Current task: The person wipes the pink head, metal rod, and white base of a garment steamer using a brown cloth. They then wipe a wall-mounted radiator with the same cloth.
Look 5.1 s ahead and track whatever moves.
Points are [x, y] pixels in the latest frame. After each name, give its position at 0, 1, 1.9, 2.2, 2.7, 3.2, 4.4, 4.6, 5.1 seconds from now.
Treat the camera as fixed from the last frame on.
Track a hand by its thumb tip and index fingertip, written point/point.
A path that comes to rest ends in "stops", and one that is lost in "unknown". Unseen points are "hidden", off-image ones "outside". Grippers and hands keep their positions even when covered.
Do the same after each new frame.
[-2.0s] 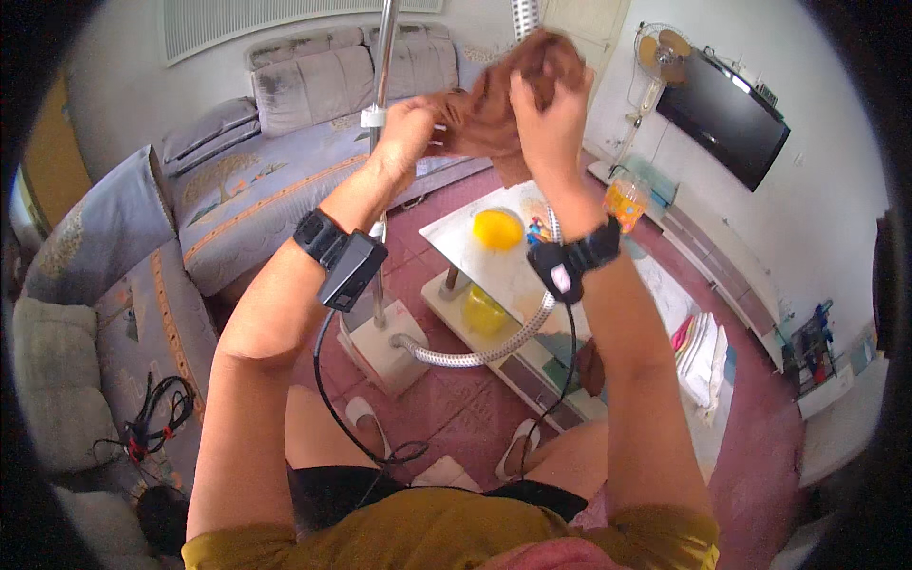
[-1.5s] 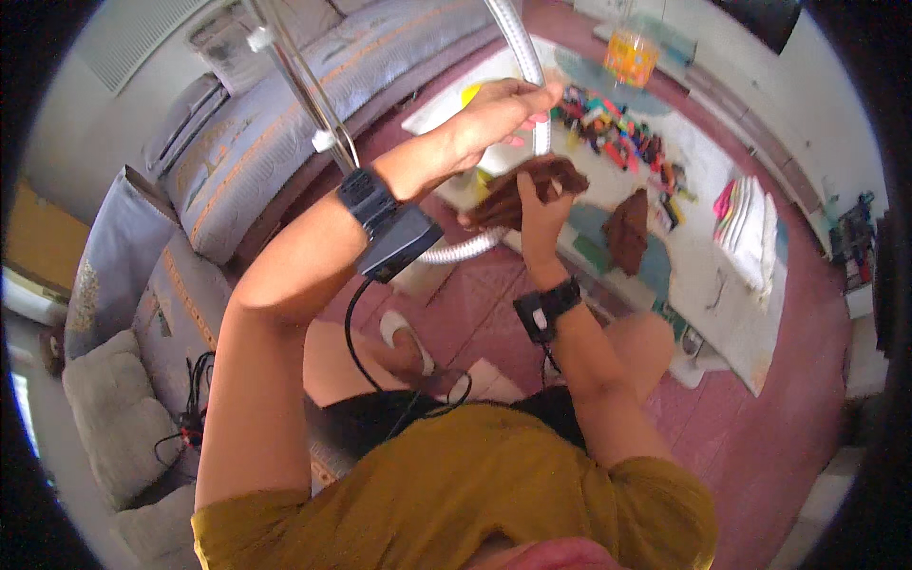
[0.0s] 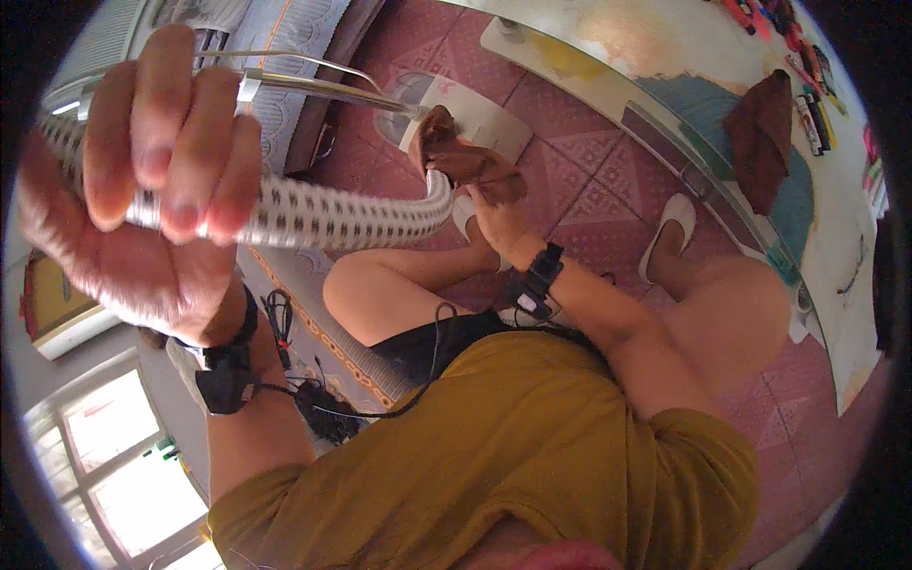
brown cloth: [465, 157] [403, 148] [464, 150] [440, 103] hidden [130, 13] outside [355, 34] outside
garment steamer with pink head: [306, 88] [300, 83] [196, 93] [154, 96] [70, 131] [95, 84] [188, 85] [191, 85] [226, 89]
right hand: [452, 200]/[445, 184] [424, 172]/[402, 145] [470, 136]/[446, 128] [440, 76]/[404, 50] unknown

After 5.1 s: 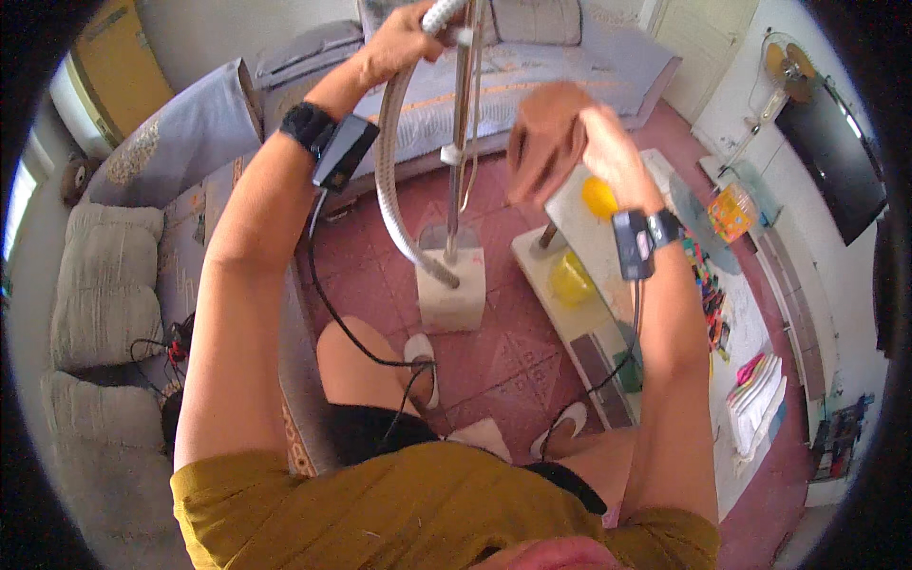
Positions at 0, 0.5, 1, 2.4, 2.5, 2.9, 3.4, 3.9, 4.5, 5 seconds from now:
brown cloth: [546, 138] [478, 167] [453, 258] [441, 223] [461, 227] [453, 209] [466, 270] [472, 265] [478, 373] [496, 364]
garment steamer with pink head: [457, 142] [452, 202] [449, 183] [446, 186] [447, 184] [442, 172] [438, 207] [432, 211] [427, 206] [411, 174]
left hand: [437, 52]/[460, 21] [456, 31]/[466, 12] [473, 30]/[474, 13] [475, 109]/[460, 95] [475, 109]/[460, 103] [482, 109]/[469, 105] [480, 108]/[465, 104] [476, 104]/[462, 96] [471, 106]/[459, 101] [449, 123]/[423, 88]
right hand: [565, 106]/[547, 102] [507, 160]/[490, 163] [438, 266]/[495, 216] [456, 209]/[459, 179] [482, 213]/[480, 196] [428, 242]/[435, 223] [436, 284]/[448, 272] [471, 275]/[476, 258] [482, 365]/[483, 357] [504, 365]/[500, 353]

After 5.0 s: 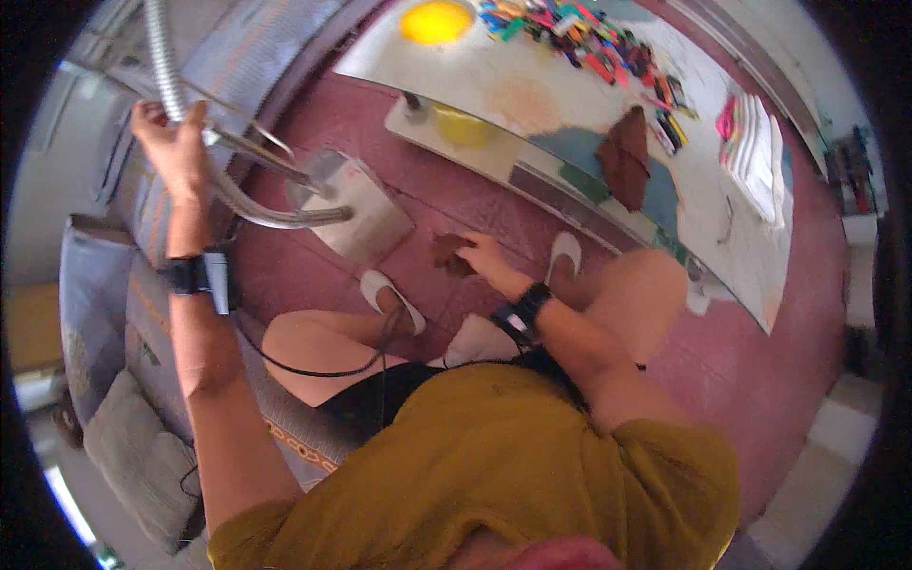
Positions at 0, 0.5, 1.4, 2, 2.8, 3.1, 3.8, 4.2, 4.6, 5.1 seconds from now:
brown cloth: [452, 254] [496, 177] [500, 229] [554, 246] hidden hidden hidden hidden hidden hidden
garment steamer with pink head: [249, 150] [239, 127] [265, 63] hidden hidden hidden hidden hidden hidden hidden
left hand: [201, 100]/[160, 101] [432, 163]/[389, 108] [479, 129]/[474, 121] [264, 127]/[264, 150] unknown
right hand: [459, 249]/[449, 239] [558, 157]/[521, 139] [518, 229]/[500, 231] [564, 204]/[532, 227] unknown

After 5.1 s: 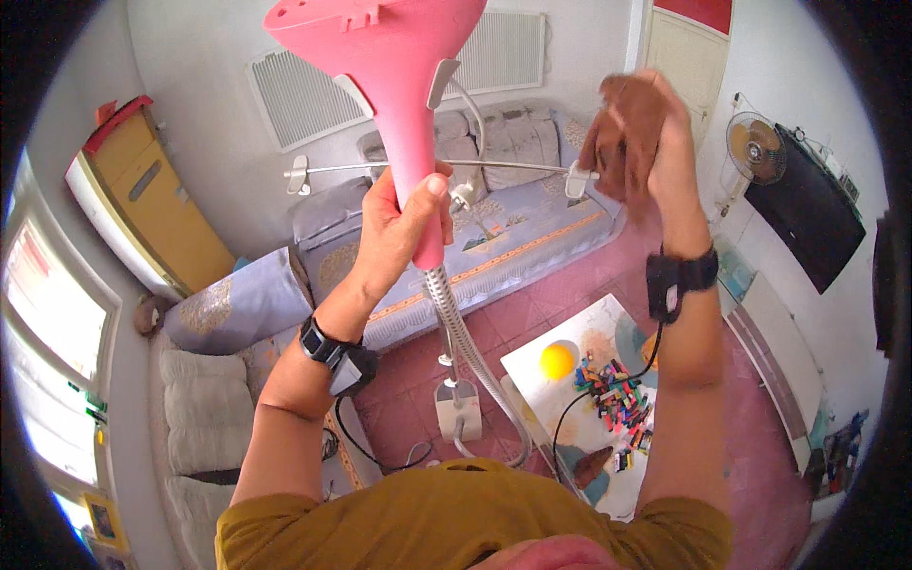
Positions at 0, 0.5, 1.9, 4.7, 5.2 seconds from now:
brown cloth: [624, 138] [489, 387] [471, 271] hidden hidden
garment steamer with pink head: [443, 313] [441, 318] [462, 276] [552, 272] [545, 237]
left hand: [434, 175]/[444, 174] [354, 234]/[367, 249] [300, 401]/[306, 410] [426, 266]/[421, 272] [399, 270]/[395, 275]
right hand: [639, 99]/[624, 86] [486, 386]/[483, 365] [473, 222]/[481, 237] [571, 143]/[574, 154] unknown

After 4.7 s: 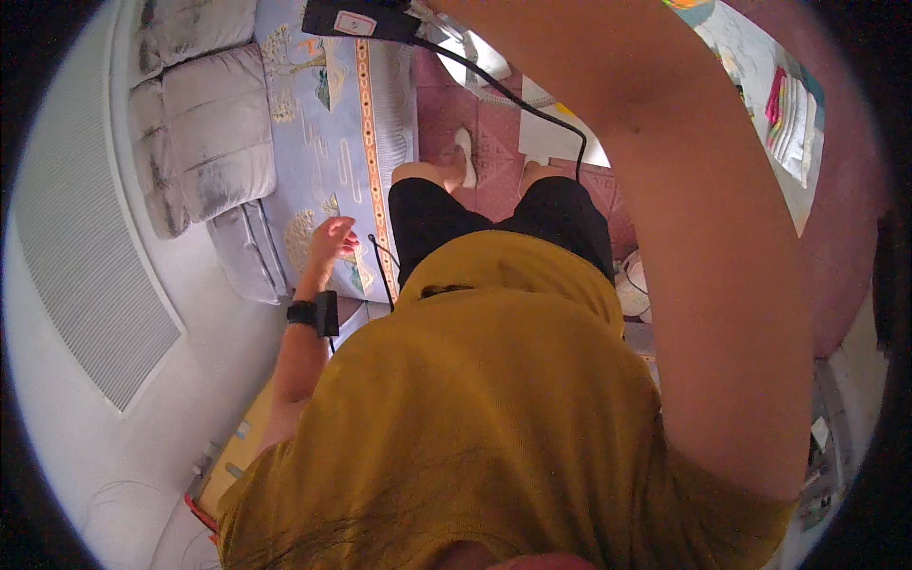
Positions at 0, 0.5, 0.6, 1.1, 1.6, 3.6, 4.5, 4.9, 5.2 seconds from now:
garment steamer with pink head: [463, 54] [385, 42] [369, 41] [293, 43] outside hidden hidden hidden hidden
left hand: [347, 221]/[352, 223] [339, 244]/[344, 245] [337, 249]/[342, 249] [314, 237]/[319, 241] [315, 217]/[319, 220] unknown

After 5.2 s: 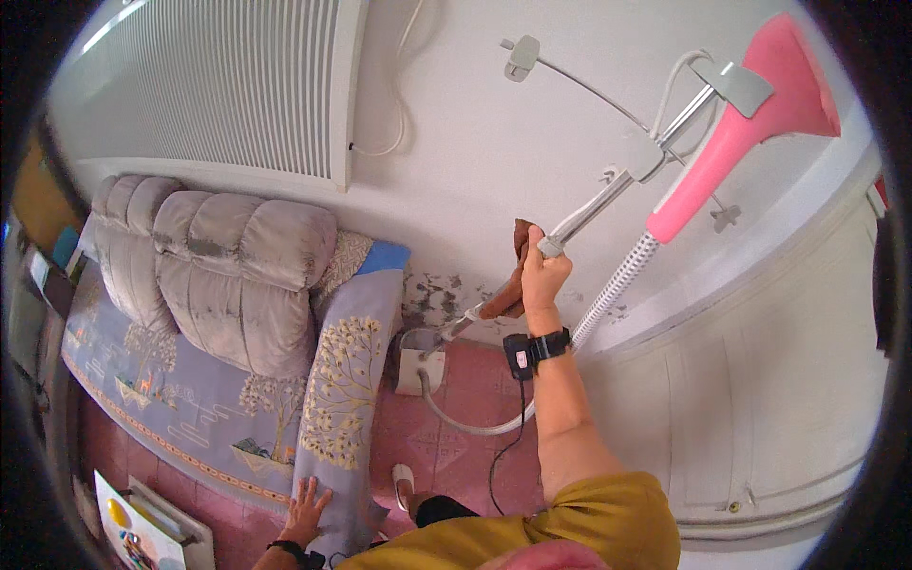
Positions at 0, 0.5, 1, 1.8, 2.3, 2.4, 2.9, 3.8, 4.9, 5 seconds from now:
brown cloth: [513, 278] [496, 268] [502, 271] [464, 314] [407, 417] [404, 394] [466, 98] hidden outside outside
garment steamer with pink head: [534, 259] [494, 274] [495, 279] stops
left hand: [324, 531]/[331, 494] [320, 527]/[334, 495] [326, 531]/[336, 498] [301, 531]/[292, 512] [206, 519]/[202, 509] [187, 510]/[182, 499] [109, 440]/[106, 429] [190, 268]/[196, 223] [204, 253]/[215, 223] [205, 254]/[215, 223]
right hand: [532, 227]/[530, 248] [513, 206]/[515, 221] [520, 213]/[527, 230] [486, 289]/[480, 281] [443, 414]/[435, 392] [462, 417]/[449, 394] [488, 83]/[500, 70] unknown

